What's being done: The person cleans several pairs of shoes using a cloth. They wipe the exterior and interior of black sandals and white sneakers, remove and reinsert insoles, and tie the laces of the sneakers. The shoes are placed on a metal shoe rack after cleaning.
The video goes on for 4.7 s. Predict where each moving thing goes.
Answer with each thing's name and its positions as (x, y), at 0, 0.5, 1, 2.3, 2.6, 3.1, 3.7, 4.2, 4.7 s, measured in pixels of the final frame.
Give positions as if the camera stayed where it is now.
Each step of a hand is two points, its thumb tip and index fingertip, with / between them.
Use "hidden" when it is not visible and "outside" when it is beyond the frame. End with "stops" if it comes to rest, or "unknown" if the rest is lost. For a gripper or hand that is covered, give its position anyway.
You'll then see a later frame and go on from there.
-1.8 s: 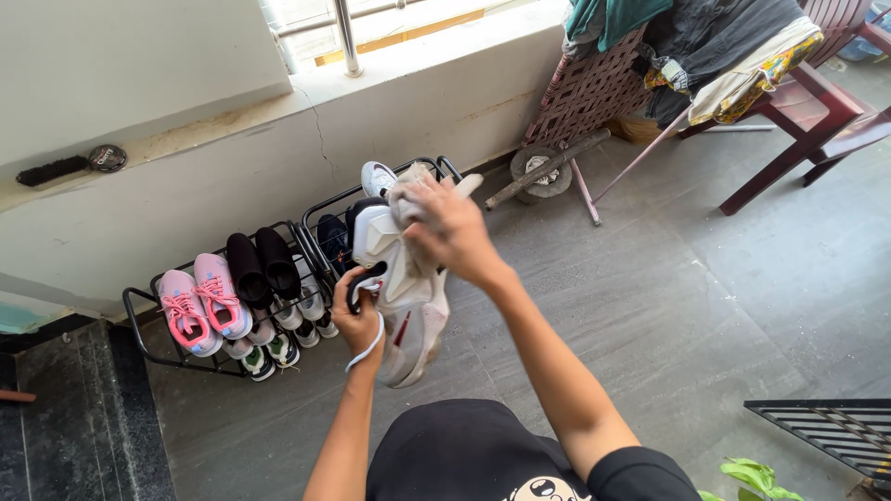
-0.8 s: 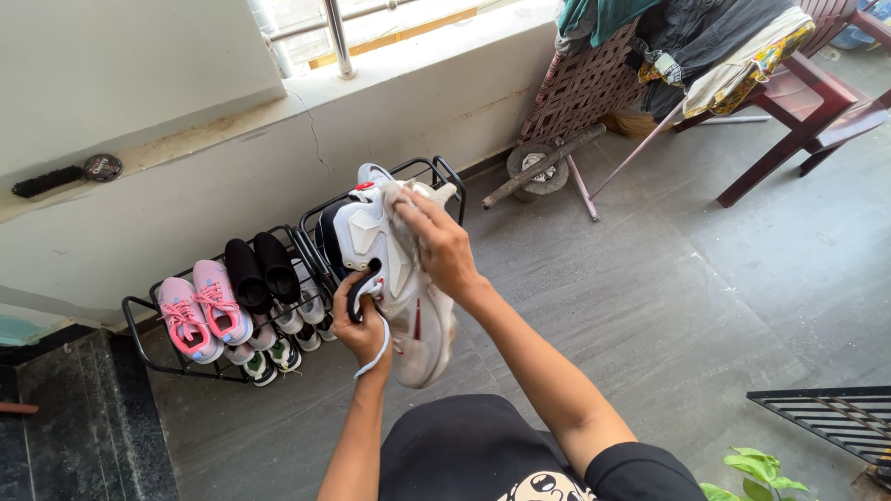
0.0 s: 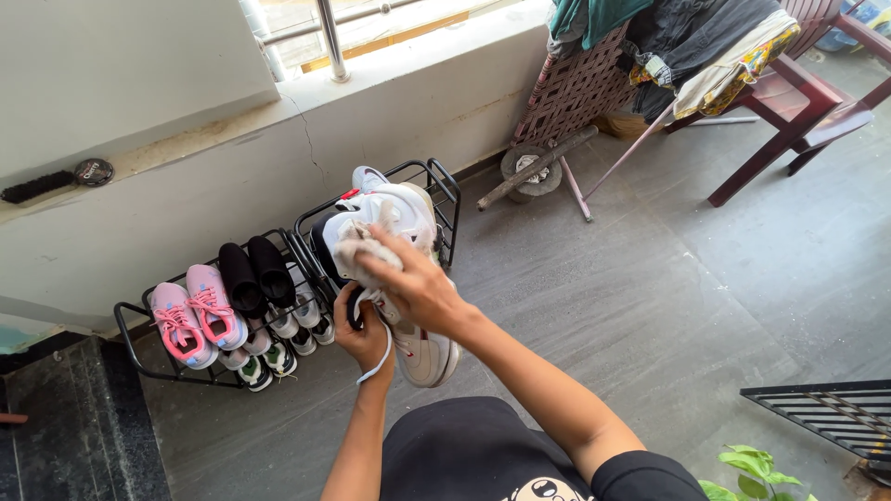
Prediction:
white high-top sneaker: (404, 285) (398, 291) (408, 292) (468, 270) (451, 259) (430, 263) (462, 286) (417, 286) (371, 269)
off-white cleaning cloth: (365, 248) (389, 207) (418, 181) (542, 222) (490, 331) (473, 255) (534, 258) (473, 263) (438, 336)
left hand: (367, 298)/(356, 281) (362, 300)/(356, 284) (370, 297)/(365, 279) (438, 268)/(437, 253) (423, 262)/(421, 249) (417, 259)/(410, 256) (426, 289)/(434, 289) (379, 299)/(396, 295) (352, 292)/(369, 281)
right hand: (373, 282)/(356, 251) (399, 244)/(384, 226) (430, 234)/(409, 201) (521, 260)/(509, 226) (477, 370)/(460, 349) (477, 278)/(454, 257) (535, 270)/(522, 251) (490, 279)/(477, 253) (460, 355)/(436, 337)

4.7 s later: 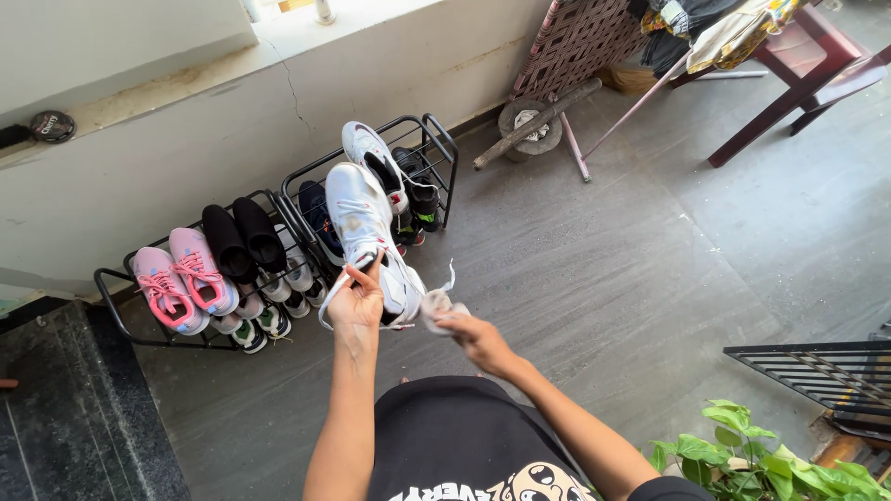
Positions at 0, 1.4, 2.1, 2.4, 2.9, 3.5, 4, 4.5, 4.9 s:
white high-top sneaker: (369, 239) (402, 251) (359, 302) (321, 311) (237, 344) (320, 316) (267, 306) (288, 290) (321, 273)
off-white cleaning cloth: (440, 310) (375, 273) (340, 264) (325, 236) (321, 302) (305, 240) (323, 315) (325, 263) (380, 279)
left hand: (349, 264)/(367, 252) (354, 283)/(393, 285) (348, 287)/(342, 273) (304, 303)/(301, 301) (293, 309)/(278, 318) (269, 330)/(282, 321) (286, 286)/(295, 293) (286, 261)/(291, 269) (304, 246)/(303, 256)
right hand: (462, 329)/(438, 312) (394, 299)/(374, 267) (343, 273)/(335, 255) (350, 232)/(342, 204) (315, 300)/(308, 284) (324, 224)/(305, 215) (341, 337)/(322, 317) (359, 281)/(330, 267) (407, 296)/(386, 288)

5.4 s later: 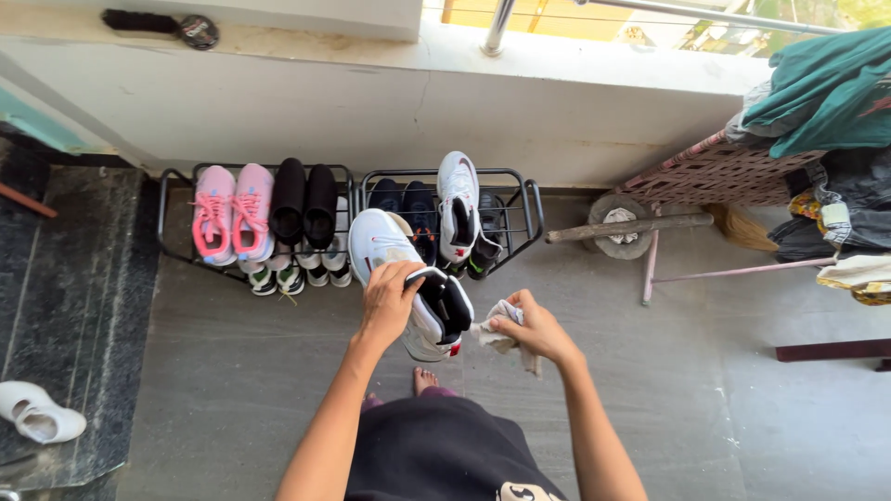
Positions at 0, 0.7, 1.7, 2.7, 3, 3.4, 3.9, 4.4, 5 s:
white high-top sneaker: (408, 278) (428, 194) (433, 214) (438, 192) (439, 198) (440, 202) (437, 212) (432, 201) (431, 183)
off-white cleaning cloth: (507, 331) (520, 199) (516, 155) stops
left hand: (421, 280)/(420, 266) (428, 223)/(436, 204) (415, 233)/(409, 251) (451, 181)/(445, 195) (456, 199)/(453, 213) (450, 194)/(440, 198) (414, 206)/(426, 213) (413, 190)/(420, 200) (413, 203)/(418, 198)
right hand: (495, 321)/(509, 309) (522, 219)/(529, 216) (460, 233)/(457, 230) (455, 145)/(472, 128) (434, 231)/(442, 213) (441, 212)/(448, 214) (442, 210)/(444, 218) (441, 200)/(440, 209) (441, 145)/(445, 147)

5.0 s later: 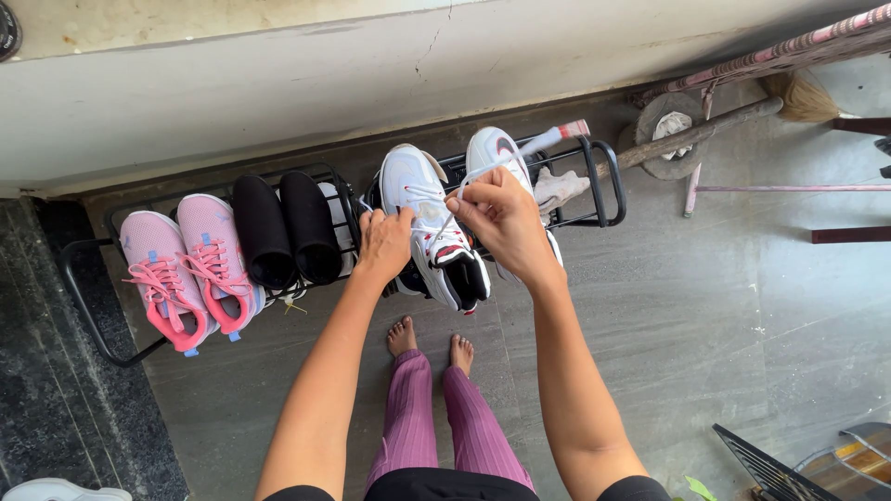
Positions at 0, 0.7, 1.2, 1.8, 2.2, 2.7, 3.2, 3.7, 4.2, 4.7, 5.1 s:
white high-top sneaker: (432, 225) (431, 232) (426, 226) (431, 235) (432, 237) (427, 227) (430, 224) (430, 212) (443, 201) (466, 202) (467, 205)
left hand: (403, 231)/(408, 220) (440, 238)/(436, 231) (438, 235)/(443, 242) (398, 260)/(391, 264) (406, 242)/(406, 255) (432, 238)/(433, 235) (435, 232)/(437, 228) (439, 234)/(440, 216) (445, 226)/(451, 234) (445, 220)/(444, 222) (457, 253)/(445, 249)
right hand: (451, 208)/(455, 204) (449, 191)/(443, 191) (443, 244)/(446, 243) (556, 216)/(567, 212) (482, 249)/(487, 249) (438, 227)/(435, 220) (439, 226)/(434, 233) (437, 216)/(437, 212) (475, 227)/(478, 211) (507, 224)/(521, 222) (520, 232)/(508, 209)

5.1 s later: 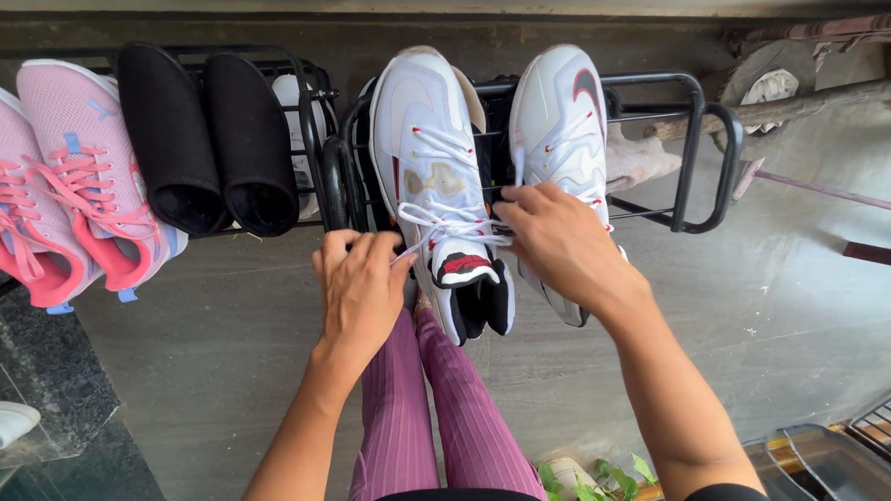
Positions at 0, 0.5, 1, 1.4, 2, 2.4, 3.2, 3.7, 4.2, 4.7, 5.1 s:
left hand: (413, 256)/(397, 245) (401, 236)/(434, 213) (446, 244)/(416, 222) (441, 237)/(437, 209) (446, 236)/(439, 209) (447, 238)/(448, 222) (437, 236)/(429, 222) (438, 224)/(435, 228) (416, 235)/(406, 237) (396, 225)/(358, 193) (489, 251)/(500, 233)
right hand: (509, 246)/(499, 207) (487, 219)/(463, 208) (455, 211)/(468, 203) (447, 244)/(442, 233) (446, 210)/(443, 204) (446, 207)/(441, 214) (453, 259)/(470, 238) (482, 225)/(494, 215) (505, 200)/(518, 190) (590, 194)/(611, 131) (641, 235)/(643, 217)

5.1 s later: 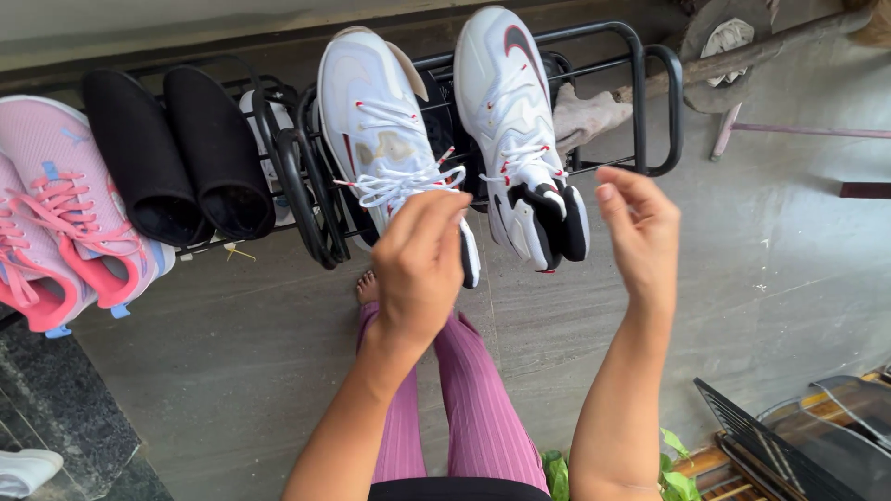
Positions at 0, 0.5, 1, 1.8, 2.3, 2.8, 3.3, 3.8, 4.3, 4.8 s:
white high-top sneaker: (517, 136) (541, 135) (576, 126) (598, 118) (566, 116) (597, 113) (587, 112) (607, 115) (556, 120) (581, 113)
left hand: (452, 215)/(457, 194) (499, 191)/(501, 166) (534, 150)/(510, 161) (539, 84)/(508, 89) (511, 118)/(483, 111) (564, 114)/(567, 89) (583, 118)/(566, 127) (559, 104)/(540, 112) (473, 133)/(475, 131) (522, 142)/(513, 145)
right hand: (605, 186)/(605, 169) (583, 183)/(578, 177) (664, 127)/(658, 150) (594, 153)/(601, 167) (590, 121)/(579, 110) (588, 137)/(592, 130) (556, 148)/(566, 133) (699, 127)/(701, 164) (720, 99)/(737, 115) (581, 161)/(580, 143)

